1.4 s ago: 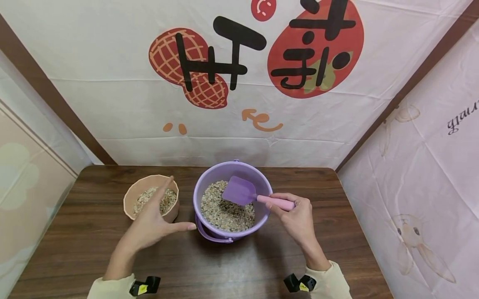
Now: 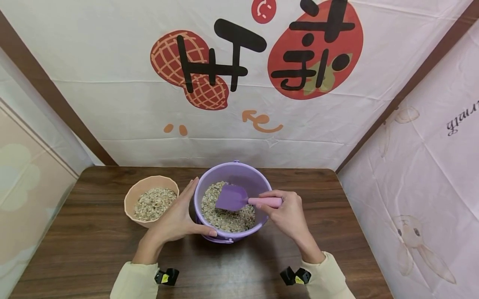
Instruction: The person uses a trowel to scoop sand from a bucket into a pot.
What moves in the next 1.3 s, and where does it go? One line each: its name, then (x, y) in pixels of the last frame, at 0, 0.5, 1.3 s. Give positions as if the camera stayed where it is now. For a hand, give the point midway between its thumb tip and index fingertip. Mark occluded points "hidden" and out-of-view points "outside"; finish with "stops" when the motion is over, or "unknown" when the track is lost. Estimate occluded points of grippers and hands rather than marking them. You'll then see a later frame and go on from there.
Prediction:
right hand: (248, 201) (237, 199) (241, 200)

